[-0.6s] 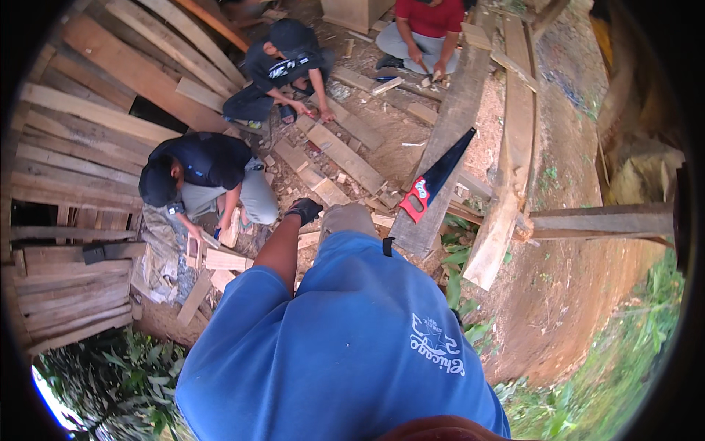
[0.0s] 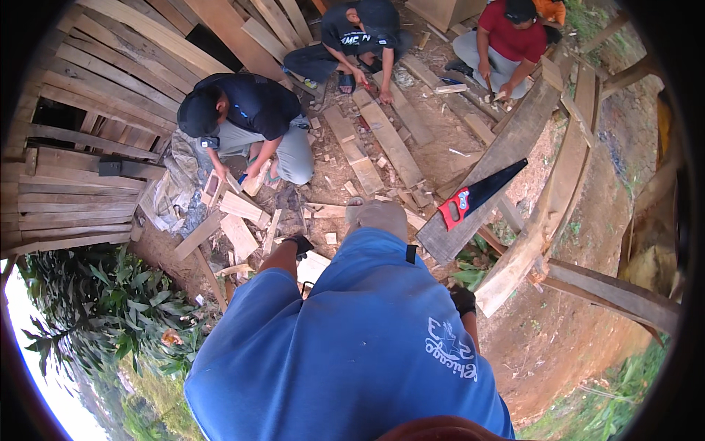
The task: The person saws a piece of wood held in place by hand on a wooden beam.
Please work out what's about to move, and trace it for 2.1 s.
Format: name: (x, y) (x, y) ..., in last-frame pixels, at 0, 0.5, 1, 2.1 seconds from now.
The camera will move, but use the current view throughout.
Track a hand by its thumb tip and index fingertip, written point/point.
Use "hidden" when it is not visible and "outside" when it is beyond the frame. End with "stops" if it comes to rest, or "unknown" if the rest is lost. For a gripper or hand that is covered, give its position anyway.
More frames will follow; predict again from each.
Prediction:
left hand: (312, 248)/(306, 254) (330, 213)/(323, 217) (316, 231)/(309, 238) (270, 260)/(267, 268)
right hand: (447, 290)/(450, 293) (440, 300)/(442, 306) (437, 312)/(432, 314) (467, 263)/(459, 271)

